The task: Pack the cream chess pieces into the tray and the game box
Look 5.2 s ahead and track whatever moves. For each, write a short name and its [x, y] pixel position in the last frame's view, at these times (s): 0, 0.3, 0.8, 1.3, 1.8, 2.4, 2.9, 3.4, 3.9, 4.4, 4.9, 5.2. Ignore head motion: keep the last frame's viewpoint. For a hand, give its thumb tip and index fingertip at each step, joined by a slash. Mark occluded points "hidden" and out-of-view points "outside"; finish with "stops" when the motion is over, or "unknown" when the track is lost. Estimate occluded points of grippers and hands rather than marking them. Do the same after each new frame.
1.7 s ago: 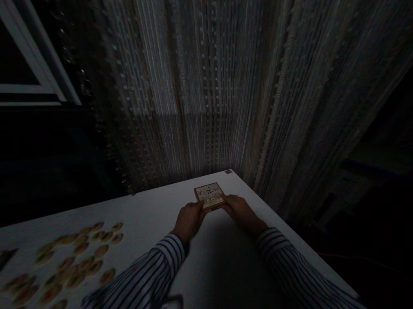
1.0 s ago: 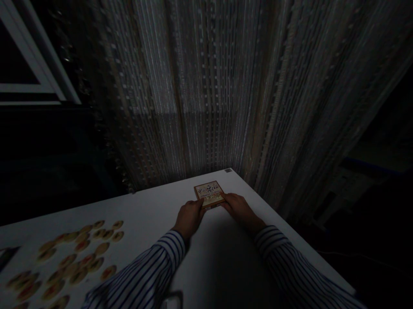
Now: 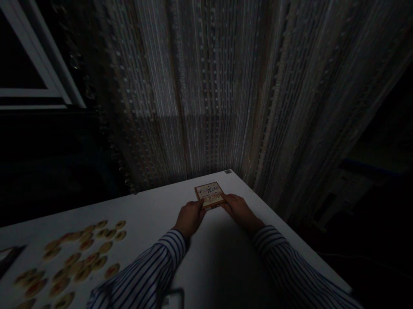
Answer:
left hand: [205, 211]/[204, 200] [203, 217]/[201, 198] [188, 222]/[188, 213] [128, 249]/[138, 238] outside/[66, 289] outside outside unknown
right hand: [222, 205]/[220, 195] [225, 207]/[223, 192] [229, 210]/[227, 194] [199, 231]/[196, 212] [159, 255]/[158, 233] [97, 283]/[103, 258] outside/[37, 301] outside outside outside outside outside

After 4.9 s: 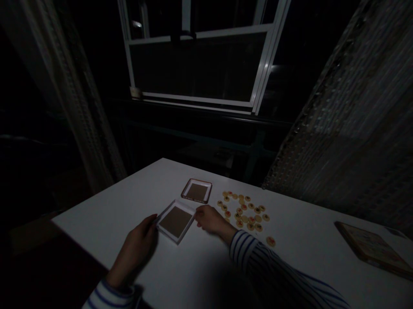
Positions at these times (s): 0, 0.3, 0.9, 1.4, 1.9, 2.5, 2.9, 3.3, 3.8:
white square tray with brown base: [176, 221] [177, 220] [189, 213] [205, 212] [229, 213] [256, 215] [272, 216] [287, 219] [303, 225]
left hand: [156, 224]/[157, 214] [157, 221]/[157, 214] [170, 217]/[167, 211] [188, 219]/[185, 211] [213, 221]/[209, 212] [240, 219]/[232, 209] [257, 219]/[248, 210] [271, 222]/[260, 212] [288, 229]/[279, 220]
right hand: [196, 216]/[194, 221] [197, 215]/[195, 215] [211, 207]/[210, 204] [228, 207]/[227, 202] [254, 208]/[251, 202] [285, 215]/[280, 204] [306, 226]/[299, 212] [317, 242]/[310, 223] [334, 251]/[327, 231]

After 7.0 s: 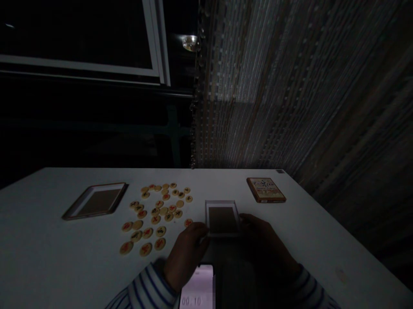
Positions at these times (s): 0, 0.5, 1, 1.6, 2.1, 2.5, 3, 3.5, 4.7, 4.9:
left hand: [208, 237]/[214, 231] [208, 239]/[216, 235] [208, 239]/[215, 236] [210, 240]/[215, 238] [210, 240]/[214, 238] [210, 241]/[214, 239] [211, 241]/[214, 237] [191, 223]/[192, 218] stops

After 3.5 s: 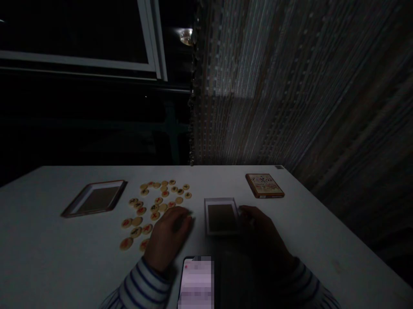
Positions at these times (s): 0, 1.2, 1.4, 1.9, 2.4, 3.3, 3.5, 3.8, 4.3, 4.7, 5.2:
cream chess piece with red character: hidden hidden [191, 219] [195, 219] [203, 221] [216, 223] [219, 223] [223, 224] hidden hidden hidden
left hand: [190, 219]/[191, 214] [189, 222]/[193, 214] [192, 221]/[194, 213] [197, 220]/[196, 208] [207, 222]/[208, 216] [214, 224]/[217, 222] [213, 224]/[215, 224] [205, 222]/[207, 219] [206, 224]/[204, 215] [207, 222]/[208, 213] [207, 223]/[211, 218]
right hand: [244, 217]/[239, 209] [239, 221]/[234, 212] [239, 221]/[234, 211] [239, 221]/[234, 211] [228, 217]/[220, 213] [218, 230]/[214, 225] [217, 234]/[213, 227] [224, 229]/[219, 223] [239, 219]/[235, 213] [243, 222]/[237, 214] [242, 225]/[238, 223]

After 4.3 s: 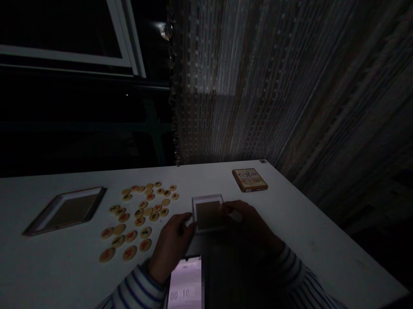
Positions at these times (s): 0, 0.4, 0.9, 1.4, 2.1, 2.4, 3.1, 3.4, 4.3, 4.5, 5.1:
left hand: [194, 222]/[192, 214] [195, 221]/[196, 212] [195, 222]/[199, 216] [196, 222]/[199, 216] [196, 222]/[199, 217] [196, 221]/[198, 217] [196, 222]/[198, 216] [196, 222]/[199, 217] [194, 222]/[196, 216] [192, 221]/[194, 215] [185, 220]/[186, 213]
right hand: [226, 214]/[222, 208] [230, 216]/[224, 210] [229, 220]/[226, 218] [226, 219]/[226, 220] [228, 220]/[225, 221] [227, 221]/[225, 221] [228, 221]/[224, 220] [228, 220]/[225, 221] [231, 228]/[226, 215] [230, 230]/[224, 216] [222, 224]/[218, 216]

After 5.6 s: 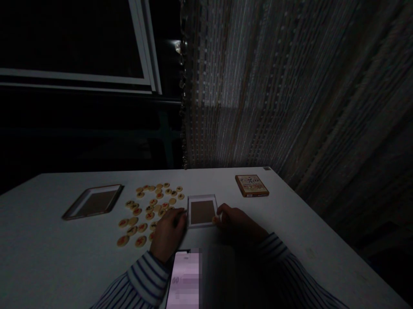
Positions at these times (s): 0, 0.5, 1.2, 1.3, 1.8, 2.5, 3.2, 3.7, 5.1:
cream chess piece with red character: [153, 236] [153, 236] [153, 236] [153, 236] [153, 236] [153, 236] [153, 231] [154, 226] [187, 198]
left hand: [184, 214]/[185, 210] [156, 207]/[157, 203] [152, 229]/[153, 223] [154, 234]/[155, 226] [153, 239]/[159, 228] [153, 241]/[158, 230] [157, 234]/[159, 226] [157, 228]/[159, 221] [190, 200]/[189, 193]
right hand: [218, 222]/[218, 216] [223, 209]/[222, 210] [201, 213]/[199, 217] [201, 215]/[199, 219] [200, 220]/[199, 222] [201, 220]/[198, 221] [202, 219]/[200, 221] [206, 215]/[203, 219] [218, 206]/[216, 208]

